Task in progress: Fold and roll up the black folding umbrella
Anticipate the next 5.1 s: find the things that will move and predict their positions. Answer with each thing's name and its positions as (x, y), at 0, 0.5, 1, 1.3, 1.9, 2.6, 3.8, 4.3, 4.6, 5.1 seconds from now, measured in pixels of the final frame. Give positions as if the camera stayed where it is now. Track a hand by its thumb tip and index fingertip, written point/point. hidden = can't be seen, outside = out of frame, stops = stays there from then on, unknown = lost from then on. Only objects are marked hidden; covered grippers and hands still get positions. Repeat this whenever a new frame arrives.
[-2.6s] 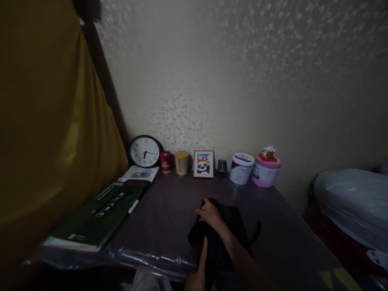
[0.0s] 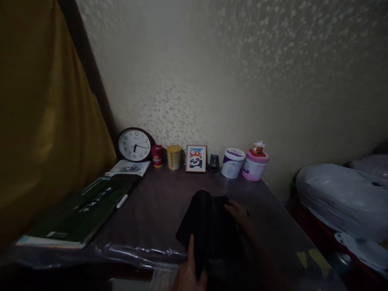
left hand: (203, 268)/(189, 237) (203, 267)/(190, 237) (201, 266)/(180, 237) (200, 269)/(195, 235) (199, 265)/(190, 237) (200, 266)/(191, 240) (202, 265)/(190, 238) (201, 263)/(190, 237) (201, 264)/(189, 237) (200, 265)/(185, 236)
right hand: (225, 205)/(224, 205) (197, 194)/(199, 189) (189, 201)/(194, 192) (189, 202)/(192, 194) (198, 219)/(193, 216) (181, 225)/(182, 228) (228, 209)/(225, 208) (221, 205)/(218, 207) (203, 196)/(201, 195) (190, 203)/(192, 196)

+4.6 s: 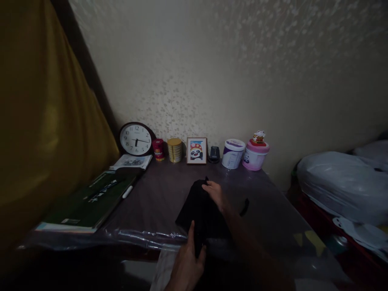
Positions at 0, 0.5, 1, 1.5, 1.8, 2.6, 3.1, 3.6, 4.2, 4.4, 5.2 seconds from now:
right hand: (203, 184)/(202, 184) (191, 191)/(194, 185) (190, 194)/(187, 193) (196, 188)/(192, 187) (196, 187)/(193, 182) (193, 198)/(188, 198) (189, 192)/(188, 196) (195, 187)/(192, 187) (219, 191)/(218, 195) (217, 191)/(217, 194) (194, 185)/(195, 182)

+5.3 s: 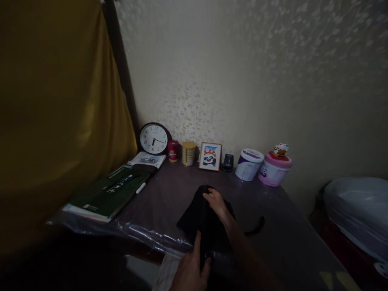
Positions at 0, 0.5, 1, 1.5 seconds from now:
right hand: (204, 194)/(206, 190) (198, 196)/(201, 191) (194, 202)/(191, 199) (198, 205)/(193, 203)

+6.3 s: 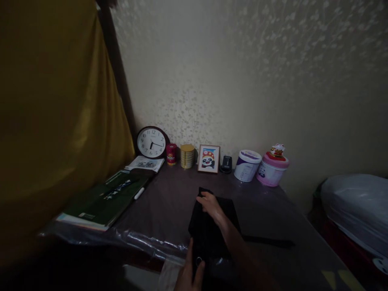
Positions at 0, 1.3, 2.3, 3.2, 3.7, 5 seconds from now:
left hand: (197, 260)/(191, 240) (203, 263)/(196, 230) (204, 263)/(202, 248) (205, 260)/(193, 231) stops

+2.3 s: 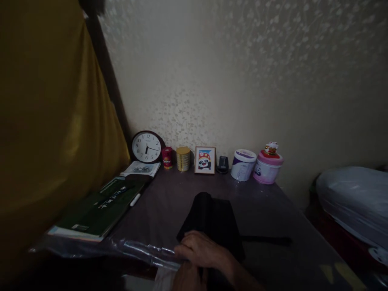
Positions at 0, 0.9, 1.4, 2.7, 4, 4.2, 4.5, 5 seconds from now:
left hand: (203, 267)/(201, 252) (204, 264)/(191, 235) (204, 265)/(192, 235) (201, 266)/(193, 235) (201, 261)/(191, 235) (202, 262)/(191, 235) (202, 261)/(191, 235) (198, 258)/(189, 235)
right hand: (180, 241)/(179, 249) (231, 211)/(229, 212) (215, 196)/(211, 195) (190, 206)/(187, 202) (229, 214)/(224, 212) (233, 214)/(228, 215) (225, 214)/(224, 220) (198, 204)/(199, 203)

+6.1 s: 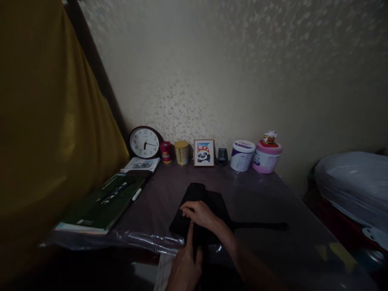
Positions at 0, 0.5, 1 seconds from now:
right hand: (185, 210)/(180, 210) (193, 191)/(189, 189) (194, 196)/(196, 188)

